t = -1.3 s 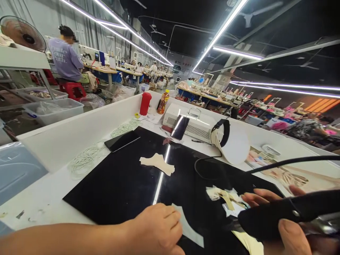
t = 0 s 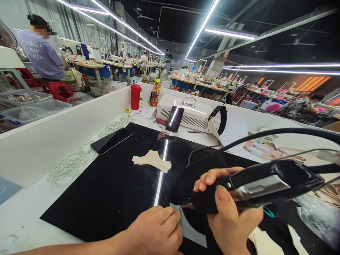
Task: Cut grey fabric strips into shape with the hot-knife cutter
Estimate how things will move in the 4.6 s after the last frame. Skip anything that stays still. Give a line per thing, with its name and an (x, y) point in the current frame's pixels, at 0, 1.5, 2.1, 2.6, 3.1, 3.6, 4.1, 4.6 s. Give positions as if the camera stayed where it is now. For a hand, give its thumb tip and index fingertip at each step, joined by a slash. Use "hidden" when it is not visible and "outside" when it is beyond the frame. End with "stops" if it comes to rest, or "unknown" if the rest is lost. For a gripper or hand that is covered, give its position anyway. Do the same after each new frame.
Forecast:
black hot-knife cutter: (255, 186) (238, 180) (331, 234) (335, 241) (331, 237) (337, 245) (327, 244) outside
grey fabric piece: (185, 225) (186, 225) (184, 224) (189, 227) (199, 234) (201, 239) stops
left hand: outside/(178, 228) outside/(177, 230) outside/(183, 233) outside/(191, 237) (196, 240)/(199, 229) (200, 240)/(197, 236) (199, 241)/(195, 241) (198, 244)/(195, 242)
right hand: (214, 180)/(224, 172) (203, 174)/(211, 167) (270, 214)/(281, 203) (271, 218)/(285, 208) (273, 216)/(286, 212) (273, 221)/(283, 215) (270, 219)/(278, 214) (272, 233)/(279, 223)

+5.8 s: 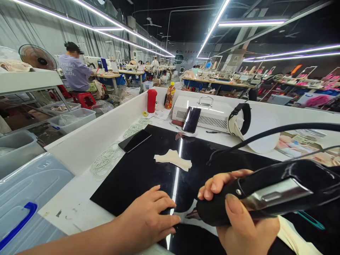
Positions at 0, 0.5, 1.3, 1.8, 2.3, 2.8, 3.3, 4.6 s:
black hot-knife cutter: (268, 193) (255, 190) (254, 186) (246, 184) (246, 184) (238, 178) (239, 178) (277, 184)
left hand: (178, 231)/(182, 223) (175, 228)/(178, 215) (172, 211)/(172, 208) (172, 212)/(176, 201) (172, 217)/(177, 214) (172, 220)/(178, 216) (172, 219)/(177, 216) (170, 219)/(178, 215)
right hand: (225, 186)/(234, 175) (213, 186)/(224, 173) (210, 182)/(221, 171) (208, 181)/(219, 169) (207, 179)/(218, 167) (202, 173)/(213, 164) (203, 174)/(214, 164) (238, 176)/(249, 169)

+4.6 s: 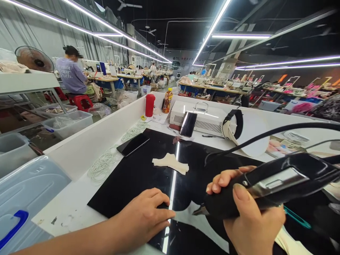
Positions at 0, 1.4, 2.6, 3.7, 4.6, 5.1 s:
black hot-knife cutter: (266, 185) (264, 189) (260, 200) (287, 198) (285, 202) (291, 219)
grey fabric piece: (194, 217) (196, 222) (189, 224) (192, 214) (192, 218) (192, 221)
left hand: (168, 224)/(176, 219) (182, 243)/(202, 210) (183, 243)/(201, 213) (186, 203)/(189, 207) outside/(206, 220) outside/(207, 218)
right hand: (232, 178)/(241, 171) (225, 182)/(238, 174) (222, 196)/(230, 180) (243, 190)/(258, 181) (239, 191)/(252, 183) (243, 208)/(250, 193)

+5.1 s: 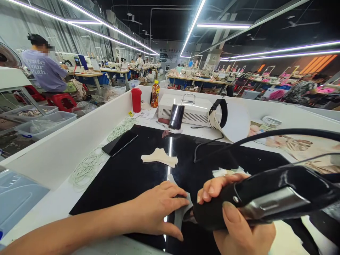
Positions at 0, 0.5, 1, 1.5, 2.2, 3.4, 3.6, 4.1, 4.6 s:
grey fabric piece: (181, 211) (183, 211) (192, 214) (190, 214) (194, 213) (193, 214) (194, 213) stops
left hand: (184, 243)/(195, 207) (186, 234)/(192, 206) (183, 218)/(182, 224) (183, 226)/(190, 221) (185, 239)/(195, 230) (184, 243)/(195, 231) (183, 242)/(194, 231) (181, 245)/(193, 231) outside/(203, 223)
right hand: (222, 195)/(229, 179) (226, 200)/(232, 183) (249, 185)/(267, 177) (235, 198)/(244, 182) (235, 190)/(245, 178) (234, 213)/(242, 194) (239, 211)/(244, 191) (240, 214)/(244, 193) (259, 192)/(272, 183)

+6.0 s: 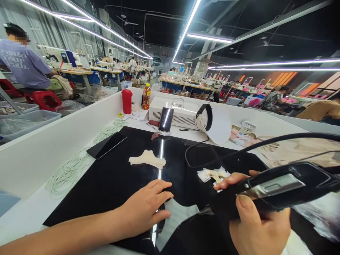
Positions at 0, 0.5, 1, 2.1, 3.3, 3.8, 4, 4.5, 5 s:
black hot-knife cutter: (271, 191) (264, 176) stops
grey fabric piece: (175, 215) (173, 210) (160, 171) (146, 157) stops
left hand: (167, 215)/(174, 199) (168, 210)/(169, 212) (157, 175)/(157, 163) (142, 156)/(143, 157) (205, 237)/(208, 247) outside/(234, 242) outside/(231, 242) outside/(234, 242) outside/(237, 245)

